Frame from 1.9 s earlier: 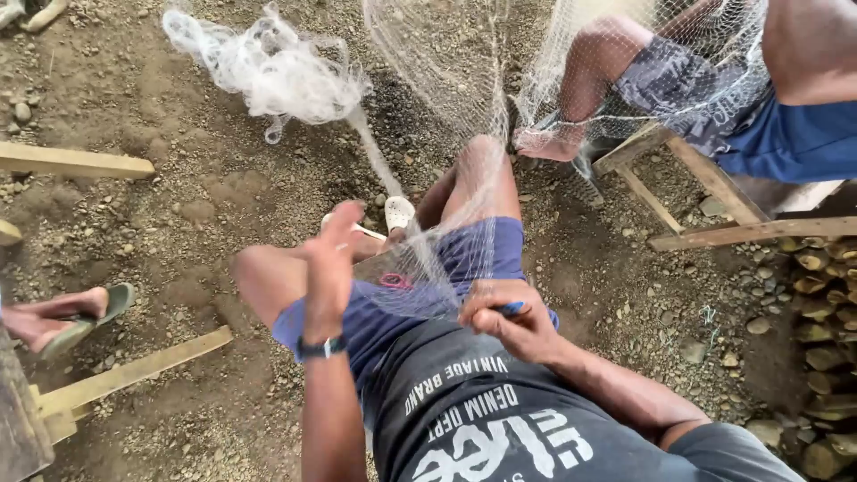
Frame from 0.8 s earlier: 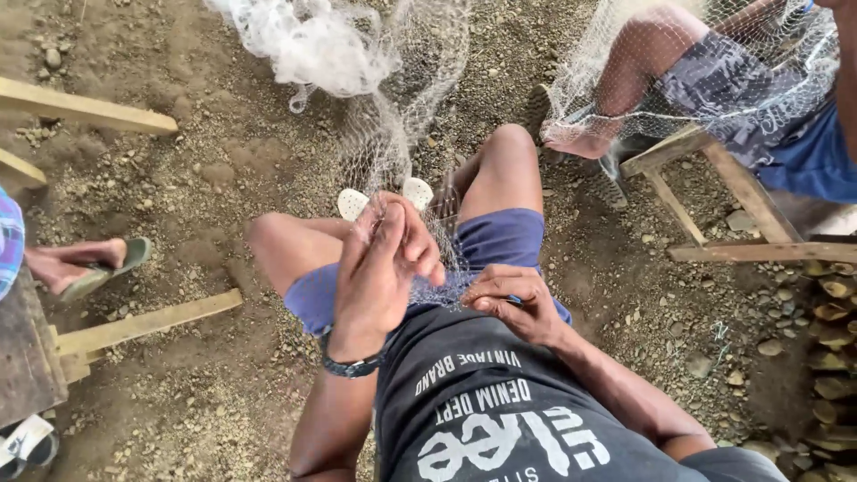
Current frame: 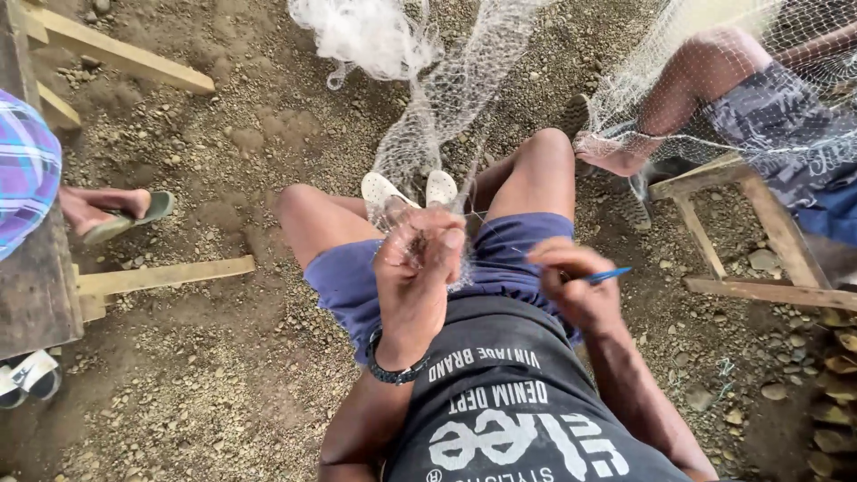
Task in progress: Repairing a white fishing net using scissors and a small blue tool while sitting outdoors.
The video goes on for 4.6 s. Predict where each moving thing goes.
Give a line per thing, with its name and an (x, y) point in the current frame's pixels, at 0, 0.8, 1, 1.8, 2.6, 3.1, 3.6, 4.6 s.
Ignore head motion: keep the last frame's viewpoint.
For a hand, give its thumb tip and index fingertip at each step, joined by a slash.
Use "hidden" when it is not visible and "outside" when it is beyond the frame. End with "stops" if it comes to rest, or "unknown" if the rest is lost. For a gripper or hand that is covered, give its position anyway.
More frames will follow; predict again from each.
white fishing net: (428, 127) (442, 135) (442, 139) (460, 129) (420, 124) (382, 125) (384, 116) (436, 133)
blue netting needle: (596, 277) (574, 232) (548, 236) (502, 263) (616, 390) (595, 263) (566, 321) (606, 134)
left hand: (459, 235)/(462, 218) (499, 261)/(490, 254) (501, 267)/(489, 260) (511, 264)/(509, 239) (486, 255)/(487, 239) (443, 228)/(445, 219) (418, 227)/(418, 207) (448, 251)/(448, 251)
right hand: (576, 287)/(538, 259) (565, 236)/(565, 220) (530, 240)/(541, 229) (488, 297)/(479, 274) (678, 448)/(640, 435) (566, 265)/(560, 233) (551, 322)/(522, 314) (613, 109)/(586, 103)

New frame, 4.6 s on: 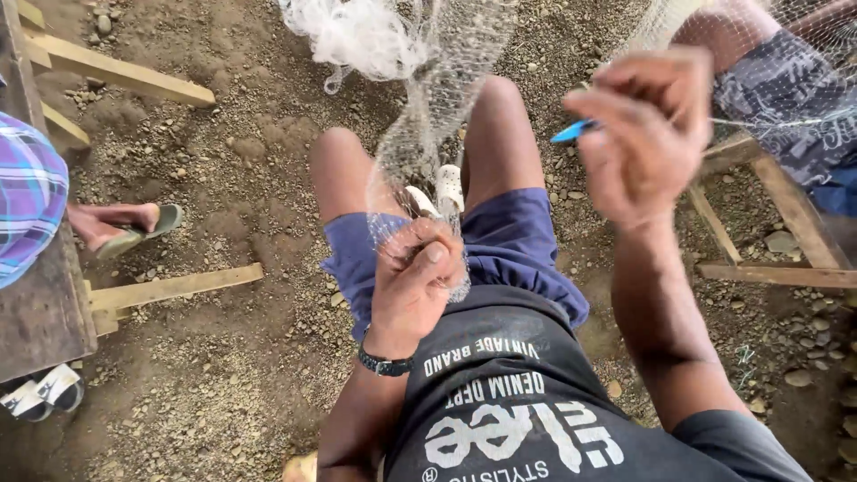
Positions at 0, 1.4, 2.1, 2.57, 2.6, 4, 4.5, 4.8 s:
white fishing net: (422, 134) (414, 148) (396, 144) (396, 144) (396, 144) (401, 137) (375, 127) (399, 134)
blue netting needle: (596, 123) (577, 273) (624, 273) (598, 331) (595, 332) (570, 313) (532, 326) (520, 365)
left hand: (442, 252)/(442, 252) (462, 256)/(472, 248) (438, 244)/(444, 236) (445, 238)/(451, 229) (448, 236)/(452, 225) (429, 228)/(436, 219) (410, 235)/(411, 226) (448, 232)/(456, 228)
right hand: (602, 98)/(573, 94) (624, 301)/(574, 278) (569, 273)/(569, 254) (569, 326)/(547, 319) (569, 329)/(545, 324) (550, 322)/(520, 302) (516, 326)/(477, 318) (498, 369)/(459, 346)

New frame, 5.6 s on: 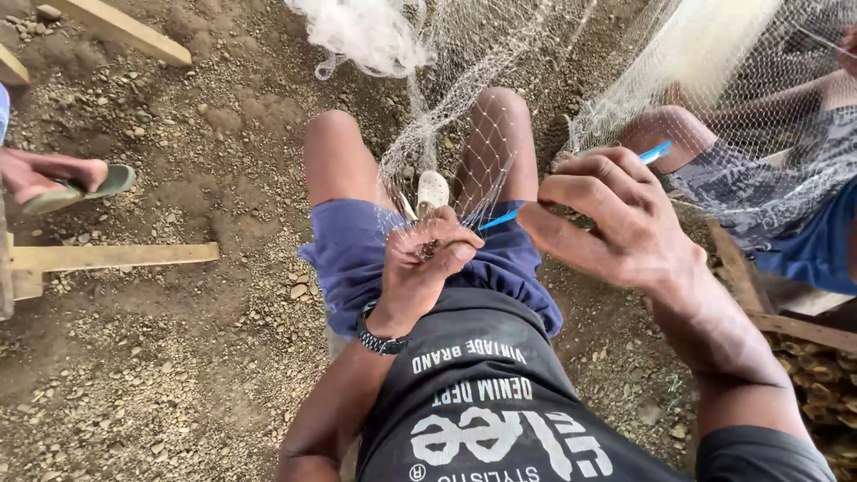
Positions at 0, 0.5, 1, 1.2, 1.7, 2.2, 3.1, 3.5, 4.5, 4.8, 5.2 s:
white fishing net: (449, 134) (457, 147) (441, 138) (434, 129) (433, 130) (491, 140) (477, 136) (457, 142) (445, 133) (432, 137) (424, 133)
blue netting needle: (576, 187) (495, 256) (513, 389) (601, 327) (612, 349) (557, 348) (492, 338) (535, 225) (537, 305) (528, 224) (515, 229)
left hand: (472, 243)/(482, 243) (477, 276)/(477, 270) (460, 244)/(470, 242) (458, 244)/(462, 232) (459, 233)/(458, 221) (499, 234)/(500, 236) (455, 258)/(474, 248) (469, 263)/(480, 259) (474, 231)/(478, 225) (477, 231)/(475, 218) (463, 235)/(461, 226)
right hand: (526, 210)/(522, 207) (469, 314)/(469, 293) (498, 452)/(490, 480) (564, 316)/(566, 269) (585, 335)/(559, 316) (540, 346)/(523, 334) (501, 368)/(428, 300) (524, 234)/(524, 222) (499, 317)/(505, 332) (494, 244)/(494, 243) (483, 252)/(483, 242)

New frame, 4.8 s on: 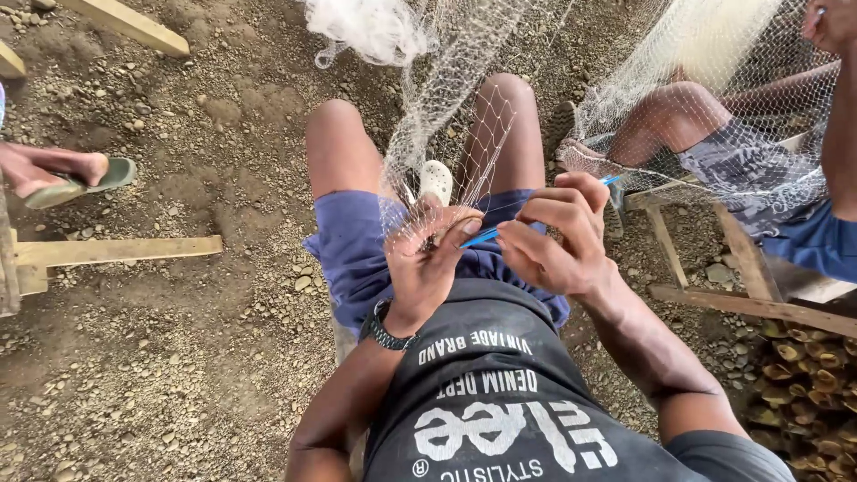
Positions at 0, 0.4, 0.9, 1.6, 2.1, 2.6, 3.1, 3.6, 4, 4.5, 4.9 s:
white fishing net: (439, 123) (431, 120) (441, 122) (439, 116) (486, 118) (502, 115) (422, 110) (450, 116) (456, 121) (464, 123) (479, 117)
blue netting needle: (538, 212) (525, 217) (554, 246) (614, 303) (552, 337) (546, 329) (570, 284) (530, 226) (516, 224) (517, 225) (500, 247)
left hand: (486, 220)/(484, 206) (471, 224)/(469, 215) (482, 225)/(484, 216) (466, 214)/(469, 205) (503, 223)/(507, 219) (513, 216)/(516, 214) (448, 193)/(463, 189) (483, 226)/(484, 205) (489, 241)/(488, 215) (495, 240)/(494, 216) (490, 237)/(503, 220)
right hand: (504, 233)/(503, 232) (493, 241)/(492, 231) (536, 239)/(511, 205) (591, 297)/(574, 275) (542, 331)/(525, 319) (535, 326)/(515, 316) (554, 282)/(531, 255) (526, 224)/(527, 209) (512, 218)/(514, 213) (514, 221)/(517, 212) (478, 252)/(477, 236)

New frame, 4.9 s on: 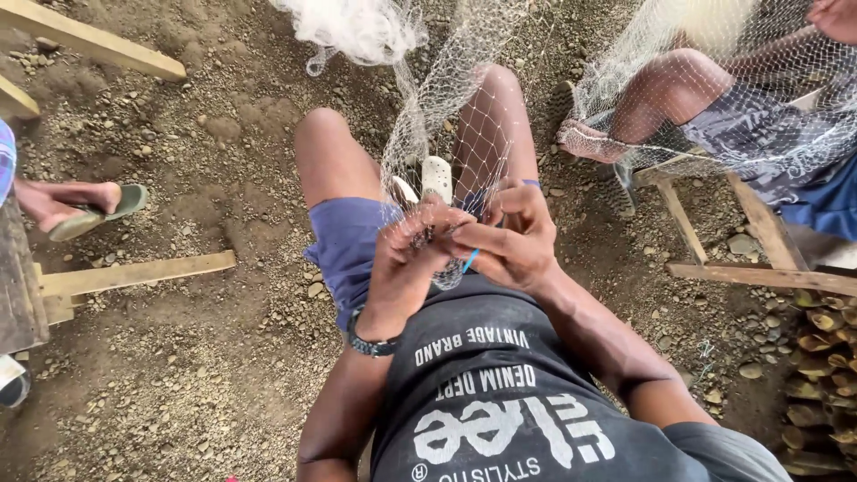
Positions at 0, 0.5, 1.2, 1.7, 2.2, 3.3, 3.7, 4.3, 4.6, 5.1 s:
white fishing net: (442, 118) (426, 115) (426, 123) (431, 124) (448, 133) (434, 131) (425, 133) (435, 132) (439, 133) (462, 146)
blue netting needle: (485, 244) (618, 303) (584, 312) (559, 264) (535, 191) (520, 265) (633, 310) (557, 282) (556, 315) (521, 335)
left hand: (464, 237)/(478, 218) (465, 234)/(469, 227) (465, 245)/(470, 232) (466, 242)/(470, 244) (457, 262)/(471, 271) (455, 250)/(462, 246) (458, 246)/(460, 240) (466, 246)/(469, 237) (468, 251)/(472, 242) (474, 260)/(476, 255)
right hand: (462, 251)/(460, 235) (700, 342)/(655, 311) (550, 286)/(523, 281) (550, 341)/(487, 239) (502, 224)/(498, 212) (498, 298)/(481, 268) (685, 329)/(637, 260) (537, 269)/(527, 263) (537, 302)/(513, 293) (512, 320)/(491, 311)

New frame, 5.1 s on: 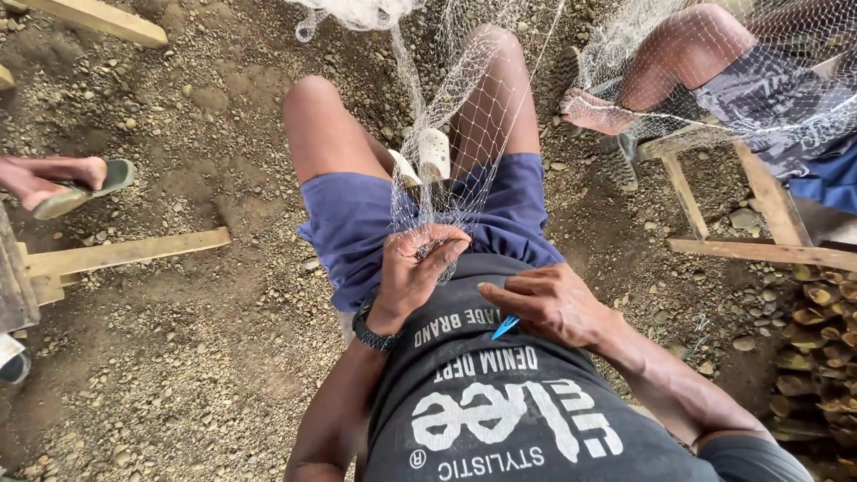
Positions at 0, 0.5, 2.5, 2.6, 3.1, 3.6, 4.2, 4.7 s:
white fishing net: (455, 120) (434, 107) (446, 106) (442, 101) (433, 108) (442, 113) (436, 108) (427, 109)
blue netting needle: (516, 319) (538, 299) (721, 161) (746, 135) (527, 185) (493, 216) (505, 392) (558, 275)
left hand: (468, 243)/(470, 237) (451, 239)/(457, 225) (467, 240)/(471, 225) (466, 239)/(470, 223) (455, 236)/(462, 235) (469, 252)/(472, 244) (466, 239)/(467, 228) (468, 231)/(466, 218)
right hand: (507, 303)/(486, 294) (522, 277)/(496, 267) (735, 146)/(749, 131) outside (508, 182)/(502, 186) (490, 245)/(476, 217) (479, 421)/(471, 436) (535, 267)/(525, 252)

